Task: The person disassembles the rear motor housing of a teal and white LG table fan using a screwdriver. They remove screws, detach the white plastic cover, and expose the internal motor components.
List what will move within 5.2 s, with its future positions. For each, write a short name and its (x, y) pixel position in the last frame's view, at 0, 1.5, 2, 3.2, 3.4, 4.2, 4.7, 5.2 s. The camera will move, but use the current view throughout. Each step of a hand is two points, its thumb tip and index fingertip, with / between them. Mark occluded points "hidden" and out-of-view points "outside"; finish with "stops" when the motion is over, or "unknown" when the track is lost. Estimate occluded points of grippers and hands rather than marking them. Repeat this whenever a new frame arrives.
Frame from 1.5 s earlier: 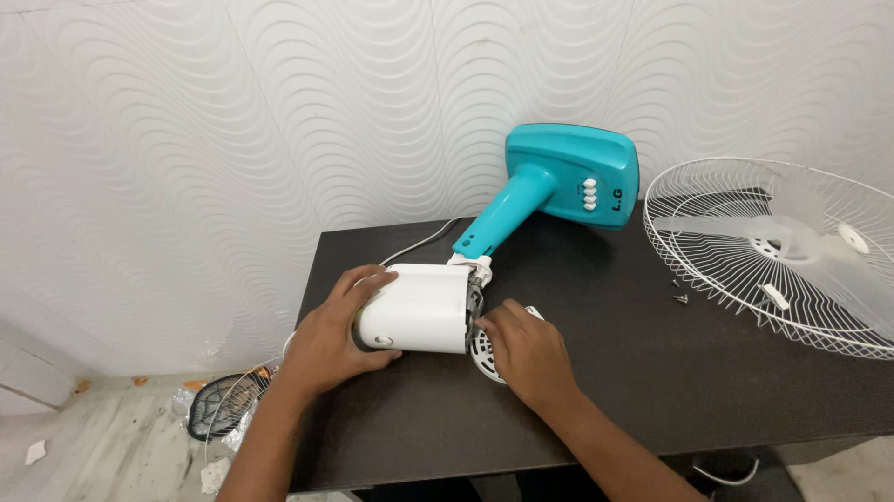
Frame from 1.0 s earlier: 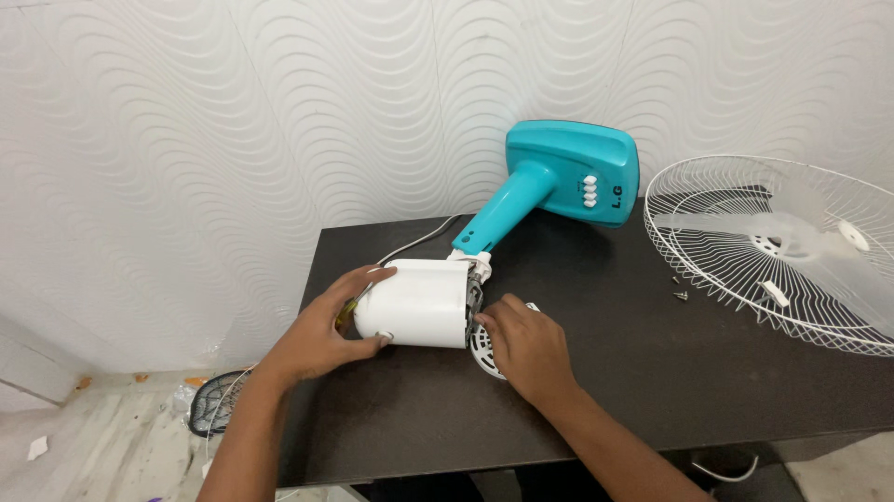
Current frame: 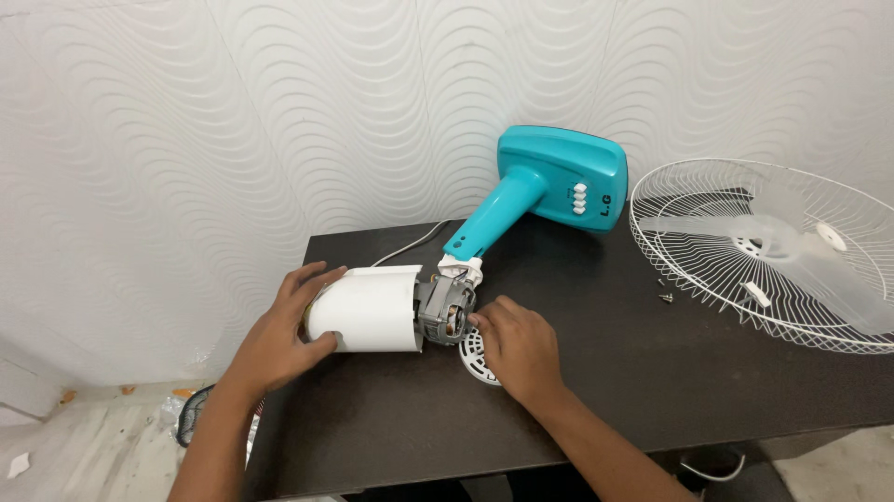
white cylindrical motor cover: (365, 310) (358, 264) stops
round white vented motor plate: (486, 354) (510, 346) (542, 329) (526, 318) (517, 319) (474, 312) (464, 316) (466, 304)
left hand: (336, 342)/(342, 271) (458, 364)/(454, 284) (471, 351)/(459, 284) (458, 348)/(428, 293) (454, 343)/(422, 289) (445, 345)/(422, 287) (440, 354)/(421, 290) (452, 341)/(426, 288)
right hand: (474, 318)/(482, 324) (502, 395)/(513, 321) (530, 376)/(538, 313) (525, 369)/(512, 288) (521, 364)/(500, 297) (461, 360)/(483, 269) (462, 350)/(475, 311) (479, 316)/(470, 288)

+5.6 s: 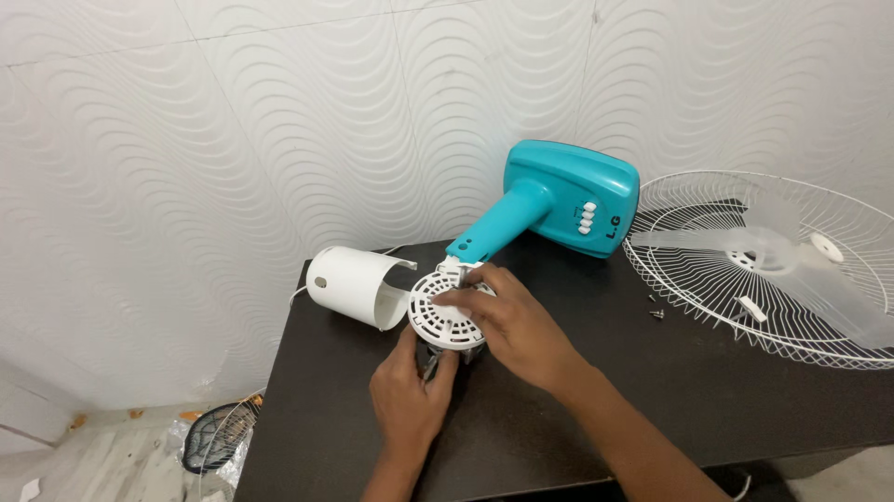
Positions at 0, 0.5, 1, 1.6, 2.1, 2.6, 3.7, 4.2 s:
round white vented motor plate: (447, 310) (447, 308) (434, 319) (429, 320) (423, 320) (419, 318) (416, 311) (416, 312)
left hand: (452, 344)/(422, 318) (484, 353)/(431, 316) (446, 363)/(412, 314) (438, 366)/(401, 317) (440, 364)/(405, 319) (439, 360)/(369, 297) (437, 360)/(370, 290) (437, 361)/(369, 289)
right hand: (466, 315)/(437, 297) (453, 315)/(436, 252) (439, 339)/(438, 297) (426, 341)/(429, 303) (423, 339)/(427, 303) (424, 333)/(415, 302) (625, 316)/(636, 304) (647, 331)/(661, 322)

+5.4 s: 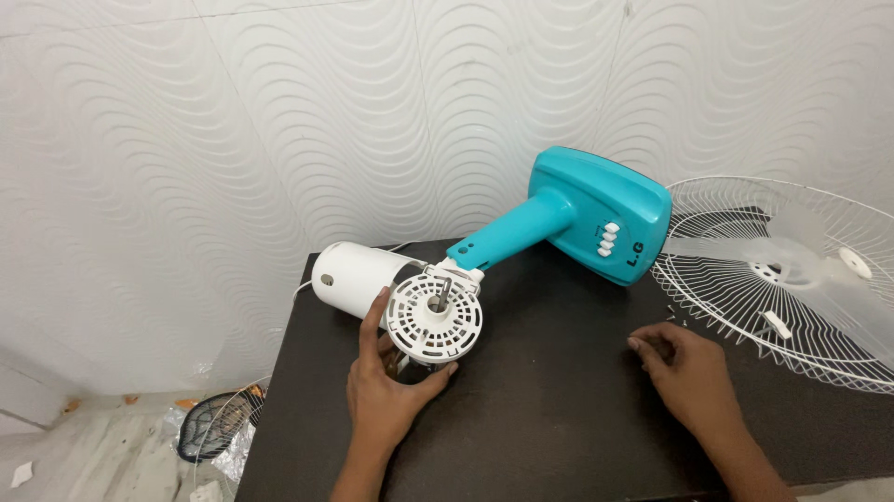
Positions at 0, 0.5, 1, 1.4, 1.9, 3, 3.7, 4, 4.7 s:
round white vented motor plate: (434, 317) (437, 322) (438, 323) (451, 334) (455, 337) (438, 317) stops
small metal screw: (630, 342) (465, 347) (439, 345) (462, 364) (457, 353) (487, 313) (430, 332) (432, 332) (440, 336)
left hand: (453, 367)/(379, 289) (455, 370)/(369, 290) (456, 369)/(398, 299) (458, 371)/(416, 307) (461, 376)/(416, 308) (443, 360)/(403, 288) (445, 364)/(408, 289) (446, 362)/(413, 293) (447, 364)/(413, 299)
right hand: (633, 343)/(634, 340) (499, 380)/(472, 350) (478, 383)/(441, 347) (470, 371)/(470, 358) (471, 370)/(464, 347) (486, 322)/(484, 310) (448, 349)/(436, 334) (446, 345)/(438, 329) (456, 347)/(449, 335)

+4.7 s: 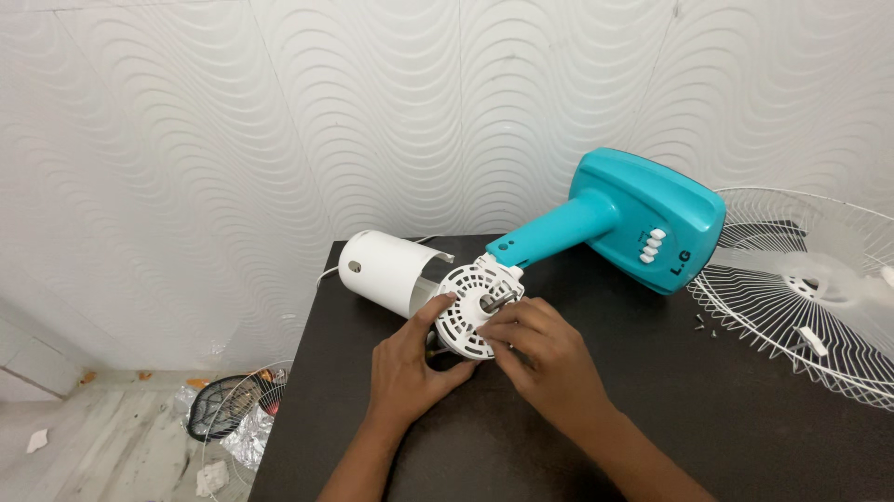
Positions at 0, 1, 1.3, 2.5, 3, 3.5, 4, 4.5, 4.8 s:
left hand: (478, 360)/(449, 293) (478, 362)/(455, 295) (477, 362)/(459, 299) (478, 364)/(466, 300) (481, 363)/(463, 296) (478, 368)/(442, 286) (477, 368)/(441, 289) (480, 367)/(442, 288) (479, 368)/(453, 291)

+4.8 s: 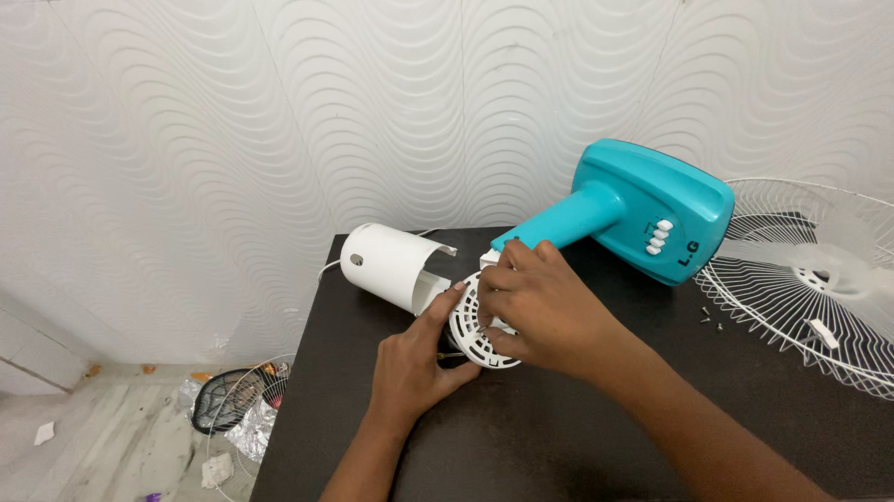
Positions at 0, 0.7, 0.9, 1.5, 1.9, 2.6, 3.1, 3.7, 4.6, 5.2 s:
right hand: (489, 339)/(490, 322) (496, 339)/(492, 325) (493, 339)/(492, 324) (485, 344)/(492, 332) (489, 340)/(492, 329) (485, 320)/(475, 302) (485, 325)/(479, 314) (494, 320)/(492, 315) (490, 326)/(482, 308) (487, 326)/(486, 314)

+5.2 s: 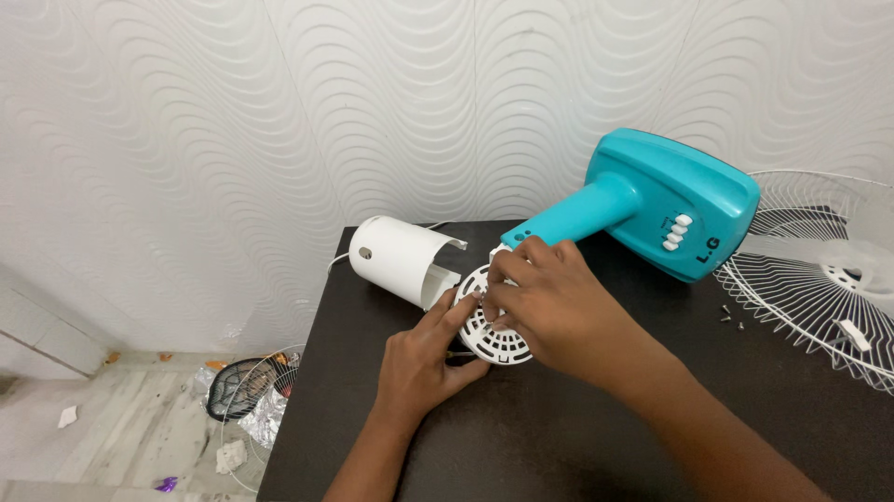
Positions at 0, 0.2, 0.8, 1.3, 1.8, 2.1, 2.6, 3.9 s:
round white vented motor plate: (497, 314) (498, 315) (498, 314) (499, 315) (496, 312) (499, 311) (492, 300) (485, 294)
right hand: (496, 325)/(495, 312) (503, 322)/(503, 317) (488, 319)/(491, 308) (487, 314)/(492, 312) (481, 323)/(475, 303) (577, 288)/(593, 256) (534, 282)/(528, 270) (490, 349)/(481, 309)

